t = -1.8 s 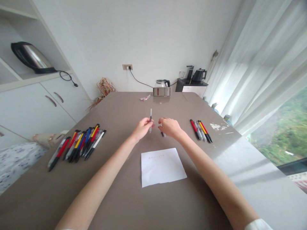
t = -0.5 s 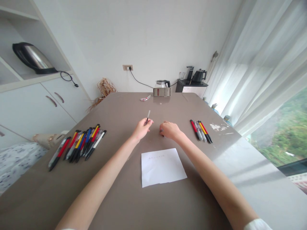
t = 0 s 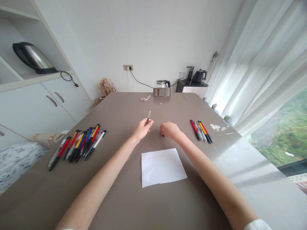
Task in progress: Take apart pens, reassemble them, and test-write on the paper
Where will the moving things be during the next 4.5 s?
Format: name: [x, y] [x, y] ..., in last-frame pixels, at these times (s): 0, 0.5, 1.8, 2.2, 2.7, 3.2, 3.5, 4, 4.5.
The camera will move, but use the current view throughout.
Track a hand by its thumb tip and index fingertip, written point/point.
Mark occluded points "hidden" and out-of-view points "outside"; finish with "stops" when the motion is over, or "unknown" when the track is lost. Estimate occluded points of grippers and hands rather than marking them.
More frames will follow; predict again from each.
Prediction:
pen refill with black ink: [148, 119] [148, 119] [148, 120] [149, 121] [150, 122] [149, 122] [146, 121] [136, 121] [137, 120]
clear pen barrel: [163, 135] [164, 133] [166, 132] [166, 130] [163, 129] [162, 129] [159, 125] [153, 118] [154, 118]
left hand: [153, 122]/[154, 124] [153, 122]/[154, 124] [154, 122]/[154, 124] [154, 124]/[155, 125] [156, 125]/[156, 126] [156, 125]/[155, 125] [154, 123]/[152, 123] [146, 119]/[145, 120] [148, 120]/[146, 120]
right hand: [163, 134]/[162, 132] [164, 134]/[162, 131] [162, 132]/[162, 131] [165, 131]/[165, 127] [164, 130]/[165, 130] [159, 130]/[160, 130] [159, 123]/[160, 123] [162, 113]/[163, 113] [164, 113]/[164, 112]

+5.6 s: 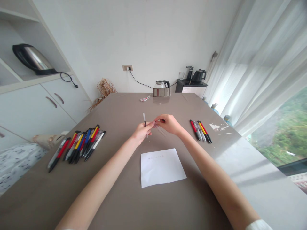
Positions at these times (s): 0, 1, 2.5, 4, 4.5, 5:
pen refill with black ink: [145, 123] [137, 122] [140, 121] [149, 125] [149, 124] [152, 124]
clear pen barrel: [160, 130] [150, 120] [154, 116] [159, 121] [158, 123] [158, 127]
left hand: [155, 123]/[157, 124] [144, 117]/[147, 120] [148, 118]/[151, 120] [160, 128]/[161, 127] [159, 127]/[160, 125] [161, 128]/[160, 129]
right hand: [158, 122]/[155, 123] [159, 119]/[157, 118] [163, 112]/[161, 112] [162, 113]/[159, 110] [162, 112]/[157, 108] [155, 122]/[153, 120]

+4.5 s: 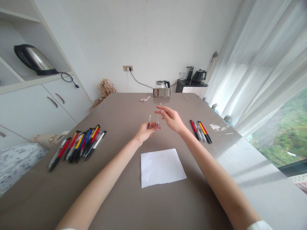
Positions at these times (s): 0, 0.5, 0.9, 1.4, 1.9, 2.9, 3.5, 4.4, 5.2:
pen refill with black ink: [149, 124] [152, 124] [151, 124] [155, 119] [171, 105] [167, 115] [162, 119] stops
clear pen barrel: [158, 123] [158, 127] [159, 125] [158, 130] [152, 120] [150, 118] [152, 120] [152, 121] [153, 123]
left hand: [160, 127]/[160, 126] [161, 129]/[161, 130] [159, 131]/[158, 127] [161, 131]/[160, 125] [152, 123]/[153, 120] [148, 121]/[150, 118] [150, 123]/[153, 120] [151, 123]/[154, 120] [153, 125]/[156, 122]
right hand: [162, 112]/[157, 108] [155, 122]/[153, 120] [153, 128]/[153, 127] [154, 122]/[154, 121] [170, 108]/[167, 107] [171, 116]/[168, 117] [165, 119]/[159, 117] [167, 122]/[163, 118] [166, 122]/[165, 120]

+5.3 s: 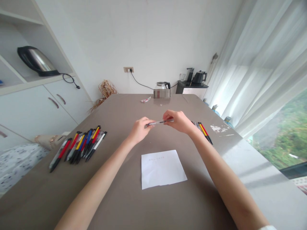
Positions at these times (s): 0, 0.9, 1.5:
right hand: [166, 123]/[165, 120] [172, 114]/[172, 117] [173, 114]/[174, 120]

